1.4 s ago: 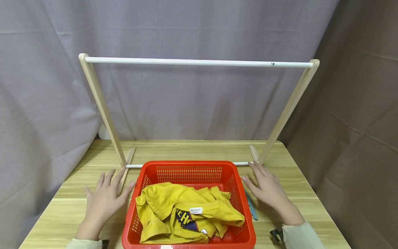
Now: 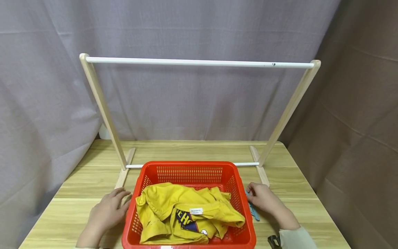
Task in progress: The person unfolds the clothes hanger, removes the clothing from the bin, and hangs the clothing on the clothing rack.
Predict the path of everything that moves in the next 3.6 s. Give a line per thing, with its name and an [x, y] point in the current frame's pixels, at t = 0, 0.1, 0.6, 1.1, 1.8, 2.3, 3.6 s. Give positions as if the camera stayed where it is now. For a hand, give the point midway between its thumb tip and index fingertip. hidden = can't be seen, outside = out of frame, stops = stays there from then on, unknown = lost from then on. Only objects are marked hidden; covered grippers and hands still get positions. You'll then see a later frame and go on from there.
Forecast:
light blue folding clothes hanger: [252, 206] [253, 206] [253, 202] [253, 194] [255, 168] [247, 161] [224, 158]
right hand: [253, 193] [254, 194] [253, 191] [255, 183] [264, 161] [258, 154] [235, 152]

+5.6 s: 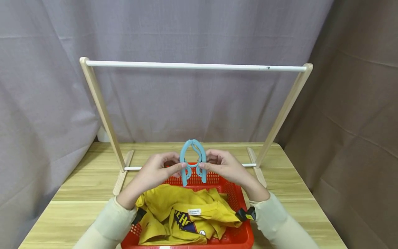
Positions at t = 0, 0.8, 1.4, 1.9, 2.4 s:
right hand: [207, 164] [209, 161] [216, 158] [222, 154] [223, 155]

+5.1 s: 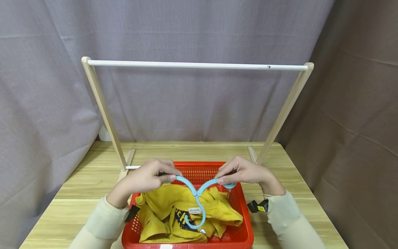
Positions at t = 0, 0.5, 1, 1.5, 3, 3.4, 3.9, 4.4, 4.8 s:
light blue folding clothes hanger: [197, 193] [196, 191] [197, 191] [198, 190] [196, 160] [195, 158] stops
left hand: [186, 177] [186, 176] [186, 176] [185, 178] [179, 168] [175, 166] [174, 165] [172, 163] [168, 160]
right hand: [225, 182] [225, 181] [225, 179] [225, 177] [225, 166] [225, 166] [226, 165] [228, 163] [230, 161]

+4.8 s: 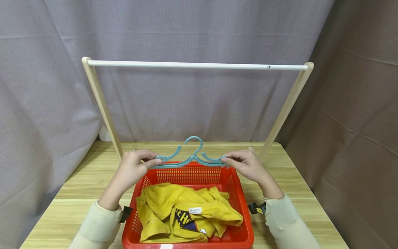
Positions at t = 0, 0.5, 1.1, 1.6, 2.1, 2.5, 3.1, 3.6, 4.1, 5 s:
light blue folding clothes hanger: [193, 158] [192, 154] [190, 147] [188, 139] [188, 134] [188, 134] [191, 133] [191, 132] [189, 132] [191, 135]
left hand: [168, 160] [163, 156] [150, 147] [142, 142] [137, 141] [136, 142] [138, 142] stops
right hand: [230, 160] [232, 156] [240, 148] [245, 139] [250, 134] [252, 135] [253, 135] [251, 134] [249, 136] [211, 140]

